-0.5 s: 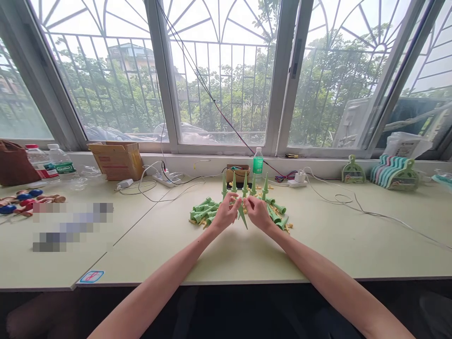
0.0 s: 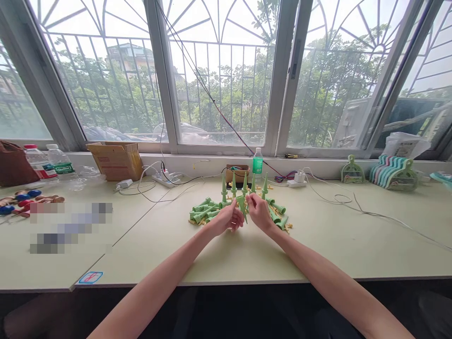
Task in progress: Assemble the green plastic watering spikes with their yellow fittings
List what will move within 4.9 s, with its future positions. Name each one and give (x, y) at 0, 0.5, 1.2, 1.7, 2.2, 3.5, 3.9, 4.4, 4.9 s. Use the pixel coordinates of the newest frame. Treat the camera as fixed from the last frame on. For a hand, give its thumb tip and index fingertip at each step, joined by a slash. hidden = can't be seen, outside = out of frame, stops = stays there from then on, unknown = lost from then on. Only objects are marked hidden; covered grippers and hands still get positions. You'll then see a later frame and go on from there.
left hand: (238, 197)/(242, 221) (237, 197)/(246, 215) (244, 203)/(246, 207) (247, 210)/(241, 210) (245, 209)/(241, 209) (244, 201)/(241, 205) (245, 207)/(242, 203) (244, 201)/(239, 196) (237, 196)/(244, 219)

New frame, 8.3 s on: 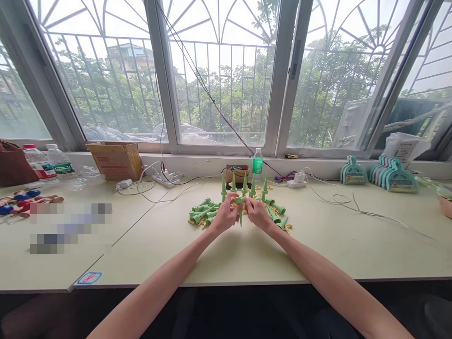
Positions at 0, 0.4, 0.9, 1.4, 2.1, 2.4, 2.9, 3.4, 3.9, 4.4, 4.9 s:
green plastic watering spike: (240, 209) (240, 204) (238, 204) (242, 204) (243, 198) (240, 202) (240, 206) (242, 212) (242, 210) (242, 203) (240, 206)
left hand: (243, 204)/(240, 199) (236, 195)/(237, 209) (236, 196)/(240, 215) (241, 200)/(242, 209) (243, 203)/(243, 199) (237, 196)/(239, 204) (241, 201)/(239, 204) (246, 210)/(242, 208) (245, 209)/(243, 208) (236, 195)/(238, 208) (240, 198)/(243, 212)

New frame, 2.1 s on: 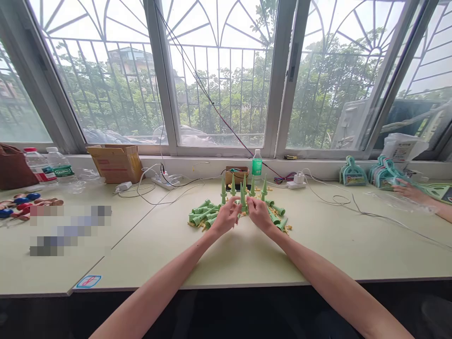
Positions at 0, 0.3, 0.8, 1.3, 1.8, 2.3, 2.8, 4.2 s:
green plastic watering spike: (243, 200) (240, 203) (240, 207) (242, 213) (242, 211) (242, 205) stops
left hand: (243, 205)/(243, 201) (237, 197)/(238, 205) (240, 202)/(239, 206) (246, 211)/(241, 210) (244, 210)/(242, 210) (235, 196)/(238, 209) (240, 199)/(243, 213) (240, 199)/(240, 208)

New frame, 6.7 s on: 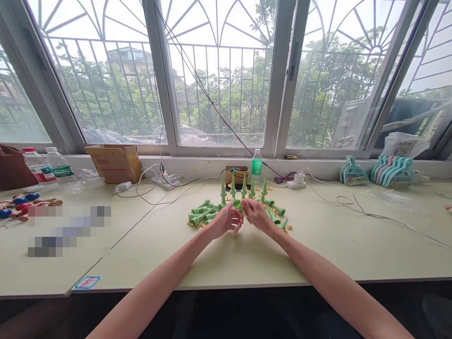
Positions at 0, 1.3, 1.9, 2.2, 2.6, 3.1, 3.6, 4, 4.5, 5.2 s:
left hand: (237, 198)/(241, 218) (245, 210)/(243, 207) (244, 208)/(242, 209) (244, 205)/(241, 207) (244, 207)/(241, 209) (244, 207)/(242, 209) (243, 208)/(245, 207) (241, 200)/(238, 201) (244, 205)/(240, 206) (234, 195)/(237, 211)

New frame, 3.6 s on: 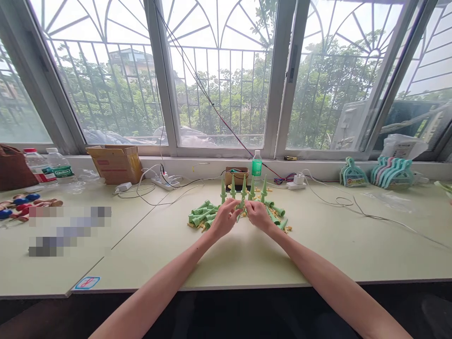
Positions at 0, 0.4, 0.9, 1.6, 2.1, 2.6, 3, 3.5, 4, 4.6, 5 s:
green plastic watering spike: (242, 202) (243, 206) (241, 213) (240, 204) (240, 205) (240, 201) (238, 200) (239, 199) (239, 200) (239, 200) (238, 209)
left hand: (243, 209)/(246, 208) (241, 201)/(238, 202) (244, 206)/(240, 207) (235, 196)/(237, 212) (238, 200)/(243, 211) (246, 209)/(244, 206) (243, 205)/(244, 203) (243, 204)/(242, 208) (243, 203)/(240, 209) (241, 203)/(240, 210) (240, 200)/(239, 205)
right hand: (245, 200)/(251, 213) (247, 197)/(252, 209) (244, 201)/(251, 212) (245, 198)/(250, 210) (245, 199)/(250, 210) (245, 199)/(250, 210) (242, 201)/(246, 213) (236, 209)/(246, 216) (235, 210)/(244, 218) (234, 211)/(242, 219) (244, 200)/(250, 212)

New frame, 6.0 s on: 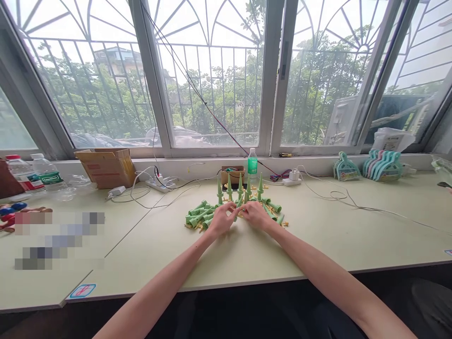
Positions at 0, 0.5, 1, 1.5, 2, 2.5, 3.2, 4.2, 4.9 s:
green plastic watering spike: (238, 208) (236, 211) (235, 212) (233, 210) (232, 210) (231, 209) stops
right hand: (243, 211)/(242, 217) (244, 212)/(244, 218) (242, 210)/(244, 214) (242, 204)/(243, 208) (241, 205)/(242, 208) (242, 205)/(242, 209) (240, 206)/(240, 210) stops

